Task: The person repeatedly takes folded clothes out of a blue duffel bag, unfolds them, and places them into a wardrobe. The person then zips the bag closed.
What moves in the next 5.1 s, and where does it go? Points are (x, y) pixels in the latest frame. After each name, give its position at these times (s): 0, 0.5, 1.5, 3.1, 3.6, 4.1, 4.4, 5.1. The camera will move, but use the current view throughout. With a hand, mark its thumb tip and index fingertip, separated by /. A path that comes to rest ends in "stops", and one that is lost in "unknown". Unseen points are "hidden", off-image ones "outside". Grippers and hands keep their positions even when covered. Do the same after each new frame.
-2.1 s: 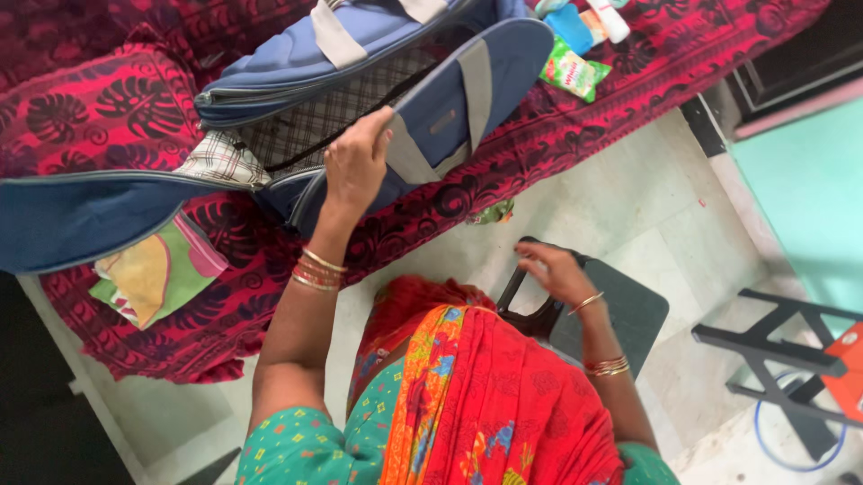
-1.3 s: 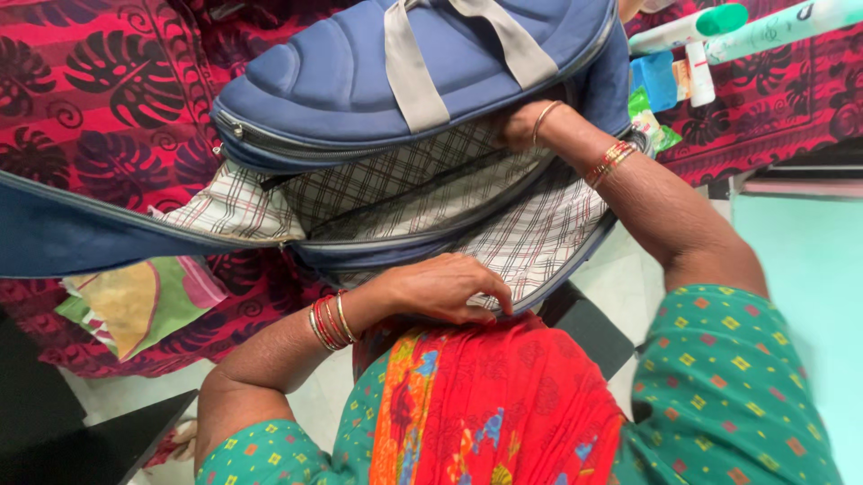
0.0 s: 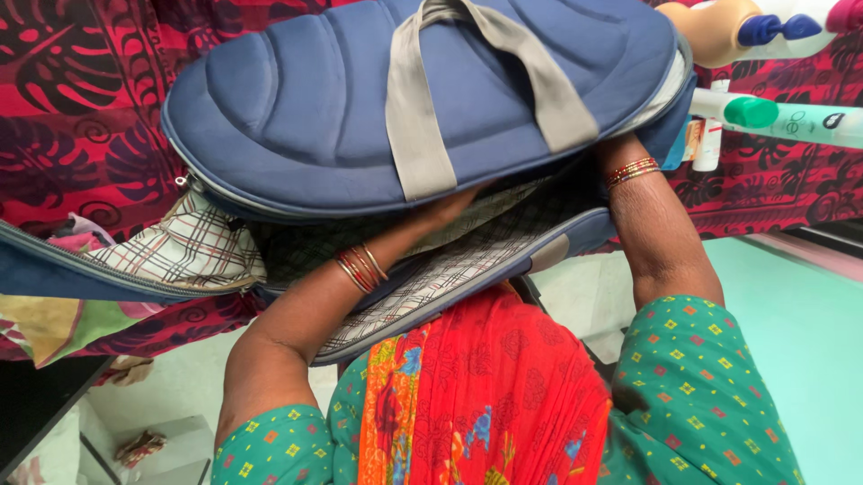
blue duffel bag: (431, 182) (428, 161) (428, 171) (423, 190) (427, 192) (429, 182) (429, 172) (414, 169)
left hand: (499, 173)/(500, 153) (495, 104)/(498, 80) (509, 103)/(512, 80) (504, 134)/(517, 119) (480, 156)/(486, 139) (500, 129)/(519, 114) (508, 114)/(531, 106) (474, 134)/(514, 144)
right hand: (535, 64)/(541, 15) (542, 96)/(541, 60) (561, 100)/(575, 73) (618, 99)/(590, 90) (547, 127)/(546, 100) (539, 141)/(532, 112) (547, 162)/(544, 130) (557, 175)/(568, 148)

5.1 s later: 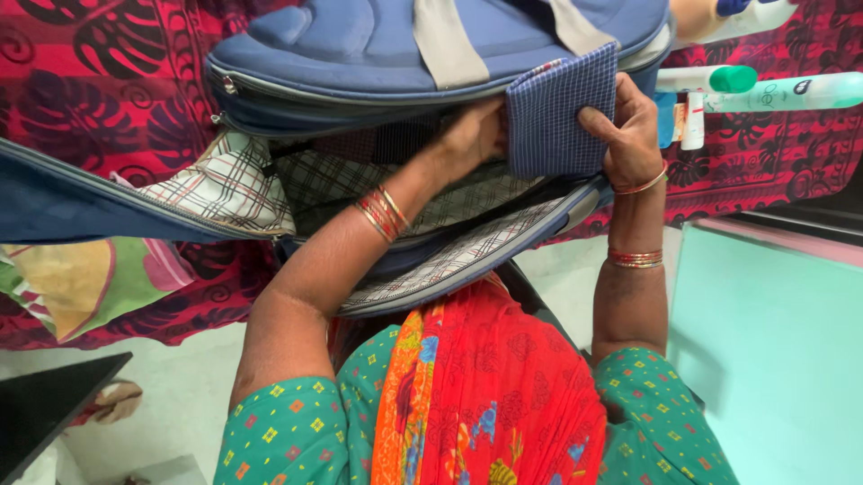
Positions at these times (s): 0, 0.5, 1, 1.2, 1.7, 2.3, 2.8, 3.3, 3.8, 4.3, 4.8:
blue duffel bag: (438, 135) (466, 169) stops
folded blue checked cloth with red and white stripe: (561, 113) (553, 146) (523, 216) (510, 247) (336, 414) outside outside outside outside outside outside
left hand: (498, 89)/(532, 103) (532, 149)/(533, 130) (449, 204)/(469, 172) (415, 253)/(386, 202) (309, 410)/(242, 382) outside outside outside outside outside outside
right hand: (580, 113)/(588, 87) (596, 151)/(612, 84) (550, 227)/(540, 196) (549, 227)/(527, 210) (366, 366)/(338, 355) outside outside outside outside outside outside

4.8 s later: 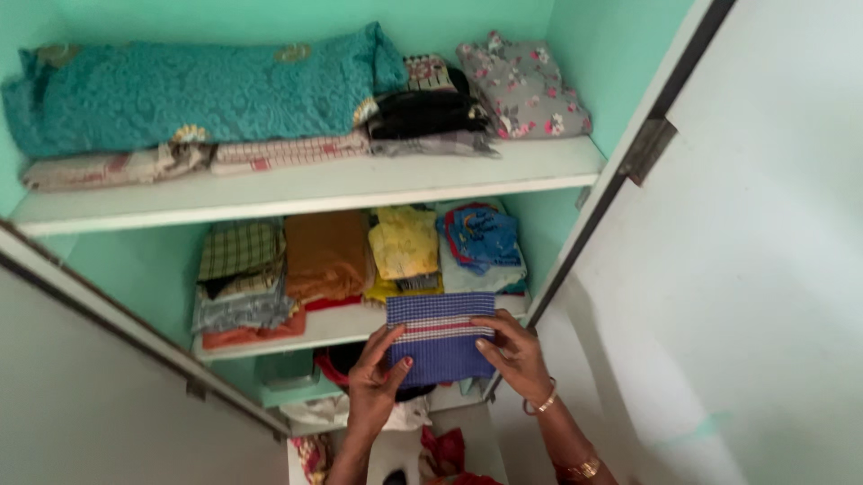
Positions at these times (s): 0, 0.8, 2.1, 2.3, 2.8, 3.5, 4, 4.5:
folded blue checked cloth with red and white stripe: (441, 338) (419, 4) (273, 69) (276, 70) (265, 72) hidden hidden hidden
left hand: (408, 359)/(402, 328) (394, 33)/outside (268, 77)/(264, 55) (271, 83)/(264, 63) (262, 134)/(265, 114) (466, 365)/(473, 356) (636, 475)/(653, 480) outside
right hand: (478, 343)/(473, 322) (471, 35)/outside (305, 73)/(303, 52) (301, 70)/(300, 51) (389, 131)/(386, 109) (599, 456)/(601, 437) outside outside

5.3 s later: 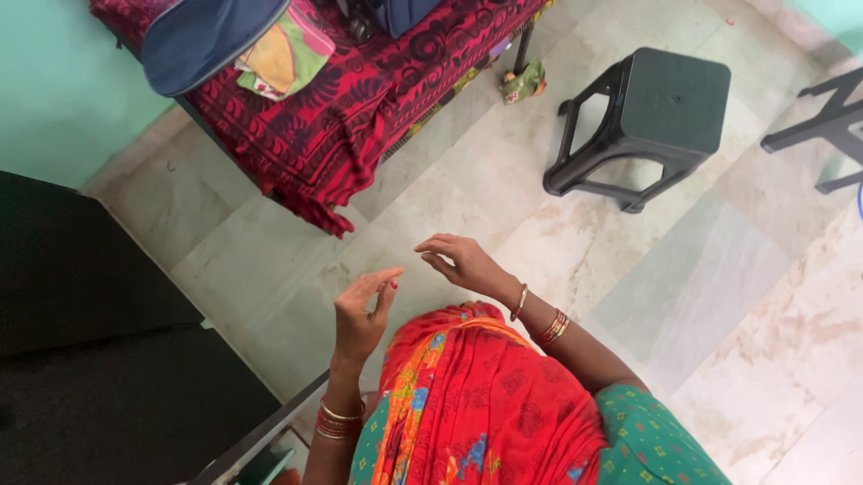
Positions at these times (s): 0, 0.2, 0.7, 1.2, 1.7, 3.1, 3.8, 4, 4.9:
blue duffel bag: (391, 13) (391, 13) (391, 13) (391, 13) outside outside outside outside outside
left hand: (393, 282)/(396, 268) (405, 242)/(409, 228) (387, 86)/(387, 71) outside outside outside outside outside outside
right hand: (424, 261)/(417, 252) (436, 227)/(430, 218) (431, 91)/(426, 84) (501, 26)/(497, 25) outside outside outside outside outside

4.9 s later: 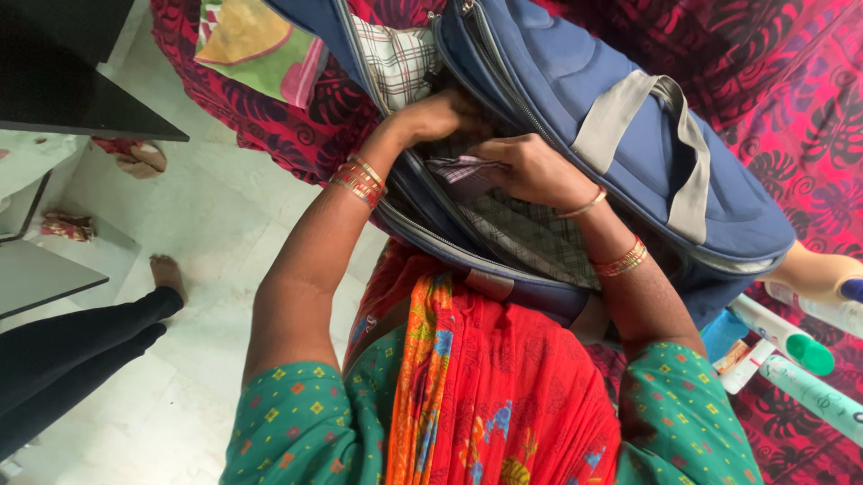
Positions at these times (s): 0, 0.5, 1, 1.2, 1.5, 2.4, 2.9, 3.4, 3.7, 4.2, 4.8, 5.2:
blue duffel bag: (573, 189) (549, 186) (549, 186) (549, 186) (549, 186) (549, 186) (549, 186) hidden hidden hidden hidden hidden
folded pink checked cloth: (468, 174) (456, 133) (328, 174) (278, 196) (234, 208) (29, 273) outside outside outside outside outside outside
left hand: (475, 122)/(484, 123) (380, 82)/(431, 86) (365, 153)/(314, 86) (328, 169)/(289, 112) (293, 180)/(272, 138) (125, 249)/(88, 225) outside outside outside outside outside outside
right hand: (489, 173)/(472, 154) (516, 107)/(514, 90) (432, 148)/(443, 74) (395, 165)/(383, 122) (348, 180)/(337, 145) (151, 234)/(120, 206) outside outside outside outside outside outside

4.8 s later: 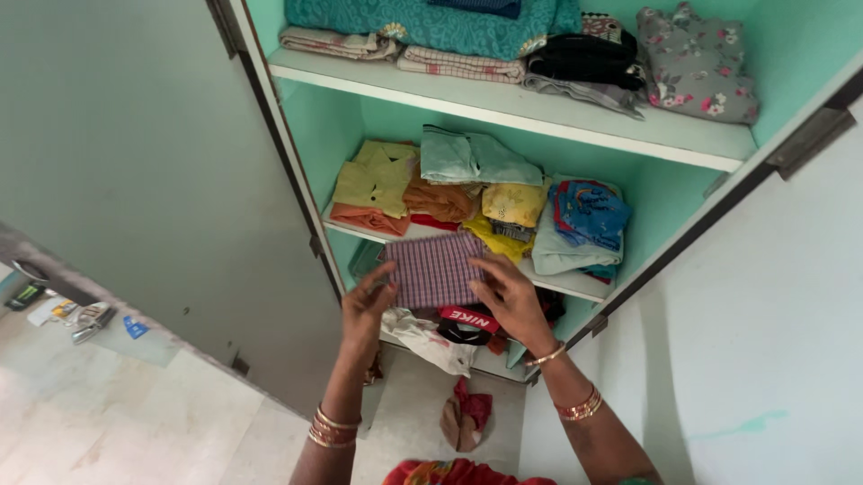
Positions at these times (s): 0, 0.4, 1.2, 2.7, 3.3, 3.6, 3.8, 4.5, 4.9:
folded pink checked cloth: (436, 271) (430, 89) outside outside outside outside outside hidden hidden
left hand: (395, 287)/(394, 265) (388, 104)/(386, 78) outside outside outside (447, 55)/(455, 31) (464, 172)/(474, 159) (558, 453)/(575, 450) outside
right hand: (472, 286)/(469, 260) (471, 118)/(470, 86) outside outside (493, 17)/outside (520, 114)/(532, 86) (553, 217)/(566, 194) outside outside

